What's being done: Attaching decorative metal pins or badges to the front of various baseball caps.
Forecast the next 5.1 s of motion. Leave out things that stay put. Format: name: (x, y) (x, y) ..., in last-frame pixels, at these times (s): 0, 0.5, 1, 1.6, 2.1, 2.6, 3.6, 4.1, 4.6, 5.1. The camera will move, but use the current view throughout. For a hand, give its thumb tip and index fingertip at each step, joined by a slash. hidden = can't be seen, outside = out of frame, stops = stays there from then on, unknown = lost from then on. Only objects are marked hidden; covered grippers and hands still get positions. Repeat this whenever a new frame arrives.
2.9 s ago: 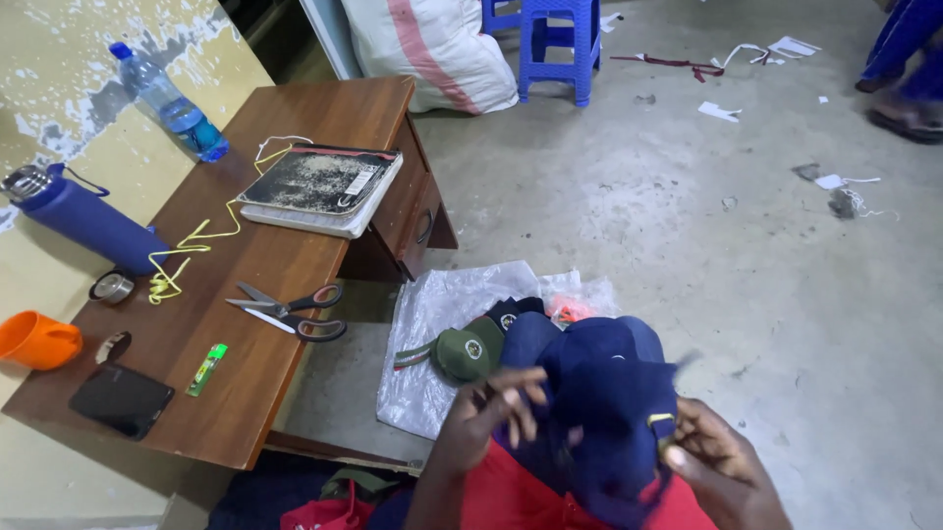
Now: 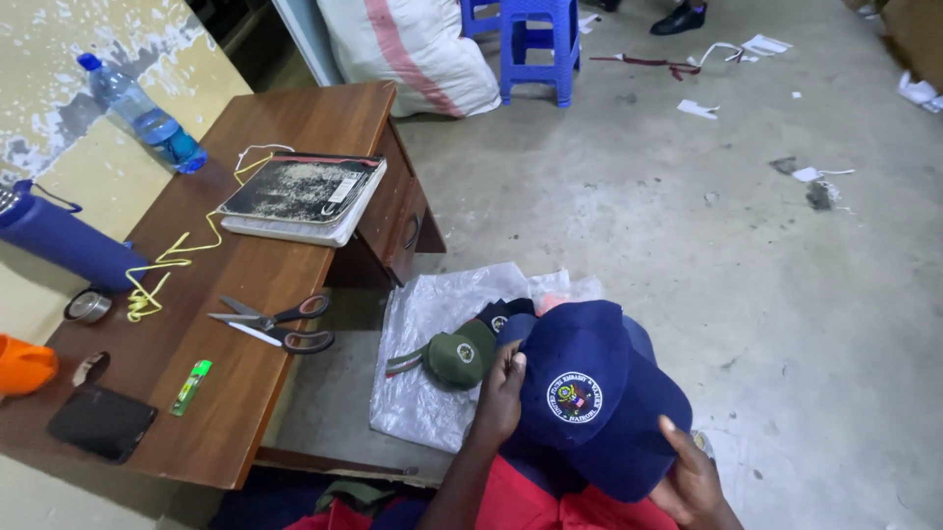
navy baseball cap with embroidered seal and flags: (597, 390) (596, 373) (573, 361) (637, 419) (621, 425) (587, 409) (554, 416) (577, 427) (561, 403) (581, 393)
small purple thread snips: hidden hidden hidden hidden hidden hidden (589, 508) (564, 515) (489, 470) hidden
left hand: (520, 354)/(529, 338) (491, 357)/(502, 333) (532, 418)/(541, 378) (530, 481)/(553, 439) (576, 456)/(566, 403) (601, 486)/(606, 446) (596, 521)/(602, 459) outside/(600, 527) (523, 472)/(533, 444) (513, 418)/(524, 415)
right hand: (664, 420)/(648, 445) outside/(587, 448) (569, 520)/(561, 411) (637, 433)/(623, 395) (622, 422)/(605, 400) (576, 473)/(572, 473) (650, 402)/(600, 433) (637, 427)/(635, 440) (590, 410)/(589, 417) (590, 407)/(597, 438)

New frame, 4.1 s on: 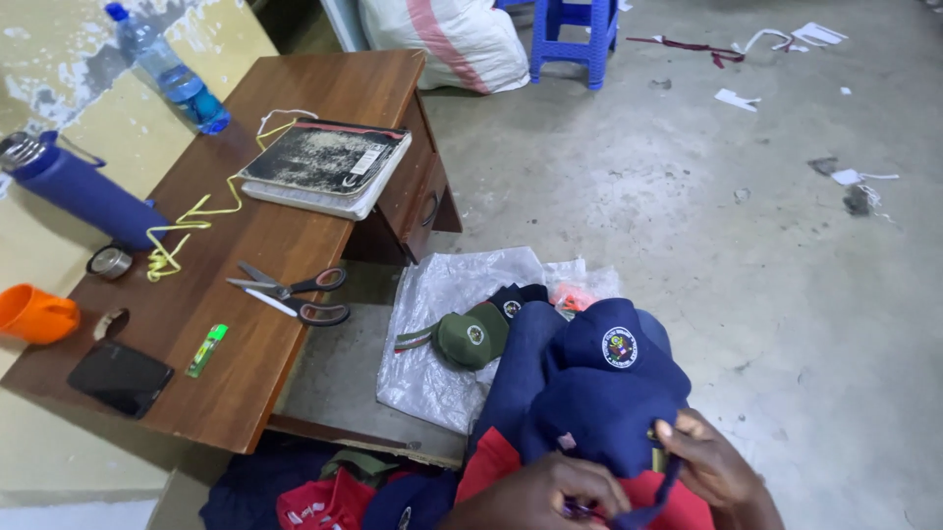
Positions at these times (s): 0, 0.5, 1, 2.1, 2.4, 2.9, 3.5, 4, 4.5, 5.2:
navy baseball cap with embroidered seal and flags: (597, 423) (583, 398) (605, 390) (611, 392) (603, 392) (603, 389) (600, 390) (607, 392) (603, 391) (566, 395)
small purple thread snips: (581, 511) (508, 460) hidden hidden hidden hidden (537, 425) hidden hidden hidden
left hand: outside/(618, 526) (543, 465)/(554, 438) (536, 411)/(547, 408) (566, 404)/(575, 401) (568, 414)/(565, 426) (565, 406)/(562, 421) (575, 417)/(572, 427) (586, 428)/(590, 426) (590, 437)/(588, 418) (601, 427)/(602, 423)
right hand: (657, 427)/(654, 440) (610, 406)/(609, 413) (613, 403)/(617, 435) (602, 410)/(586, 415) (606, 410)/(593, 420) (604, 412)/(593, 417) (606, 415)/(593, 417) (611, 416)/(607, 425) (601, 424)/(622, 444) (595, 433)/(577, 431)

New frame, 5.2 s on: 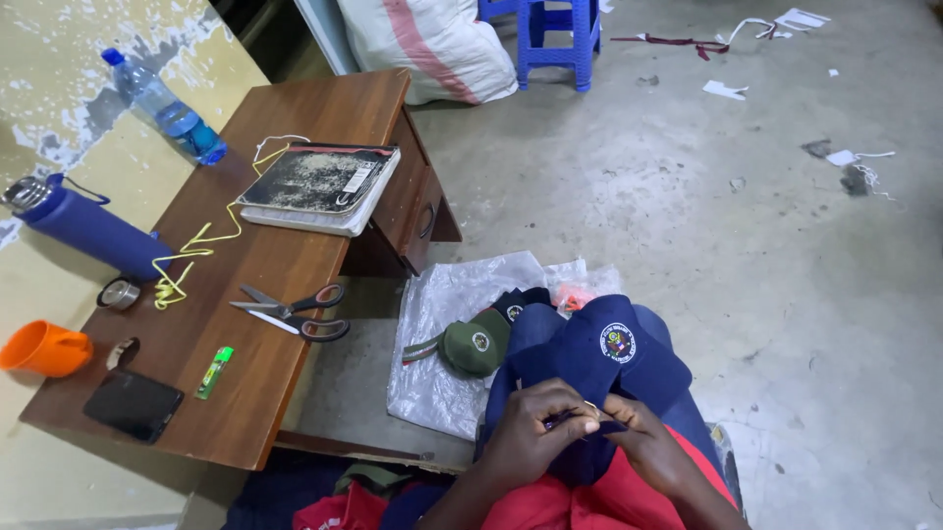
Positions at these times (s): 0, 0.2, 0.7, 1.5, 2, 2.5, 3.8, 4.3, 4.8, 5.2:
navy baseball cap with embroidered seal and flags: (563, 390) (563, 385) (565, 408) (631, 400) (634, 399) (634, 400) (434, 453) (372, 470) (421, 431) (457, 401)
navy baseball cap with embroidered seal and flags: (622, 346) (622, 346) (622, 346) (622, 346) (622, 346) (622, 346) (622, 346) (612, 346) (562, 322) (557, 351)
small purple thread snips: hidden hidden hidden (543, 442) (540, 432) (541, 433) (380, 464) (341, 487) (477, 371) (504, 374)
left hand: (596, 419)/(597, 415) (572, 392)/(570, 403) (578, 398)/(575, 409) (568, 445)/(551, 449) (575, 439)/(551, 448) (581, 424)/(564, 413) (383, 473)/(369, 461) (510, 438)/(506, 424) (510, 368)/(498, 335) (520, 368)/(517, 376)
right hand: (594, 427)/(576, 425) (585, 434)/(566, 412) (578, 420)/(578, 428) (618, 434)/(634, 457) (628, 433)/(648, 466) (630, 427)/(628, 427) (603, 432)/(596, 440) (664, 367)/(684, 388) (605, 434)/(603, 435) (596, 457)/(609, 458)

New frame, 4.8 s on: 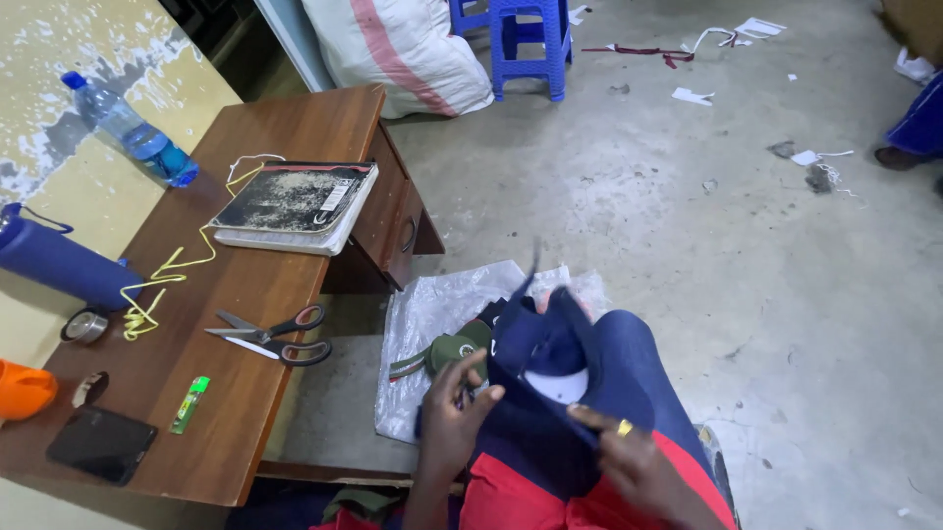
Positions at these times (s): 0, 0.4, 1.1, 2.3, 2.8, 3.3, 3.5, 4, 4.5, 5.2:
navy baseball cap with embroidered seal and flags: (412, 460) (449, 426) stops
navy baseball cap with embroidered seal and flags: (548, 361) (548, 386) (594, 401) (633, 380) (655, 388) (655, 396) (657, 397) (659, 402) (663, 406) (662, 417)
small purple thread snips: (466, 395) (494, 394) hidden (585, 450) (585, 452) (590, 454) (592, 455) (595, 461) (595, 462) (593, 452)
left hand: (499, 390)/(485, 356) (510, 387)/(507, 396) (550, 445)/(534, 384) (573, 453)/(582, 443) (570, 452)/(582, 443) (571, 450)/(588, 445) (576, 457)/(587, 443) (578, 470)/(591, 443) (593, 467)/(597, 441) (588, 461)/(588, 444)
right hand: (599, 449)/(596, 451) (591, 472)/(604, 472) (597, 411)/(580, 397) (604, 427)/(608, 428) (607, 429)/(604, 425) (611, 426)/(608, 425) (621, 416)/(617, 426) (624, 415)/(607, 409) (628, 413)/(617, 420) (618, 422)/(631, 462)

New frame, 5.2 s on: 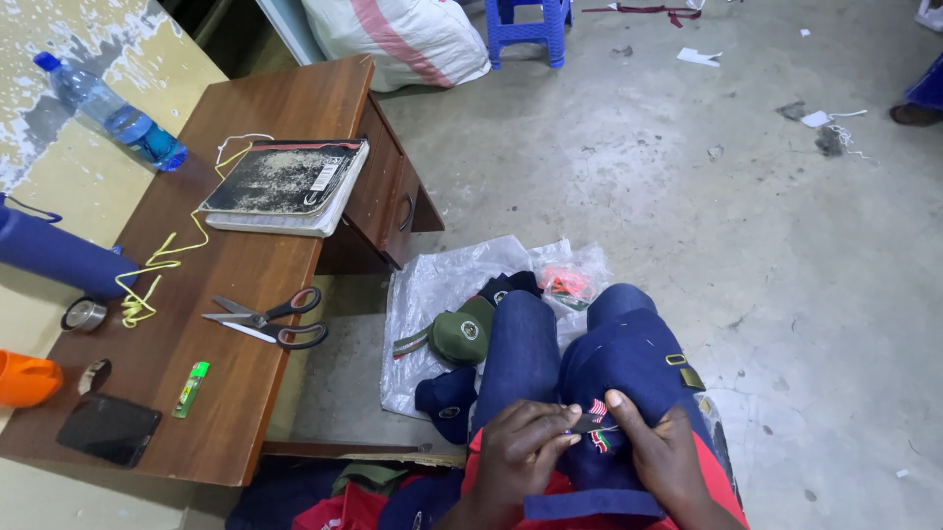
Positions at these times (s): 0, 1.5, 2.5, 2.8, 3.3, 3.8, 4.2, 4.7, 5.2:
navy baseball cap with embroidered seal and flags: (626, 397) (636, 398) (639, 400) (638, 402) (635, 403) (638, 400) (642, 397) (650, 401) (657, 411)
small purple thread snips: (585, 424) (570, 431) (582, 444) (581, 444) (588, 441) (584, 439) (592, 462) (582, 449) (592, 439)
left hand: (580, 432)/(579, 416) (574, 436)/(572, 409) (578, 446)/(585, 423) (576, 449)/(586, 426) (580, 443)/(588, 434) (577, 445)/(584, 423) (586, 464)/(594, 443) (594, 455)/(587, 427) (593, 446)/(591, 430)
right hand: (611, 394)/(624, 433) (621, 395)/(614, 427) (624, 404)/(613, 386) (622, 404)/(614, 382) (620, 406)/(616, 384) (623, 403)/(615, 386) (629, 397)/(618, 379) (635, 398)/(676, 455) (642, 411)/(686, 474)

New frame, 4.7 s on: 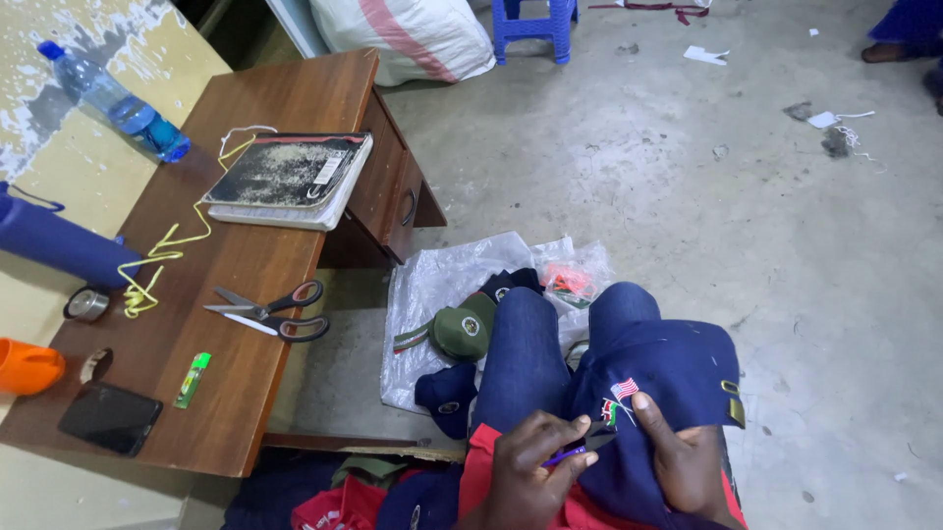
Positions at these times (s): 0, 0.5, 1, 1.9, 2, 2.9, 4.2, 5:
navy baseball cap with embroidered seal and flags: (651, 400) (659, 410) (645, 400) (628, 387) (630, 385) (631, 388) (633, 400) (644, 397)
small purple thread snips: (582, 446) (592, 437) (582, 429) (564, 415) (575, 429) (593, 434) hidden hidden
left hand: (594, 453)/(588, 425) (593, 444)/(591, 428) (611, 490)/(626, 471) (575, 408)/(580, 373) (560, 413)/(584, 383) (568, 413)/(594, 392) (598, 414)/(556, 440) (527, 379)/(534, 373)
right hand: (636, 397)/(676, 454) (643, 410)/(686, 474) (647, 426)/(653, 418) (642, 382)/(639, 450) (629, 384)/(642, 457) (631, 430)/(621, 392) (638, 438)/(622, 395) (662, 398)/(651, 374)

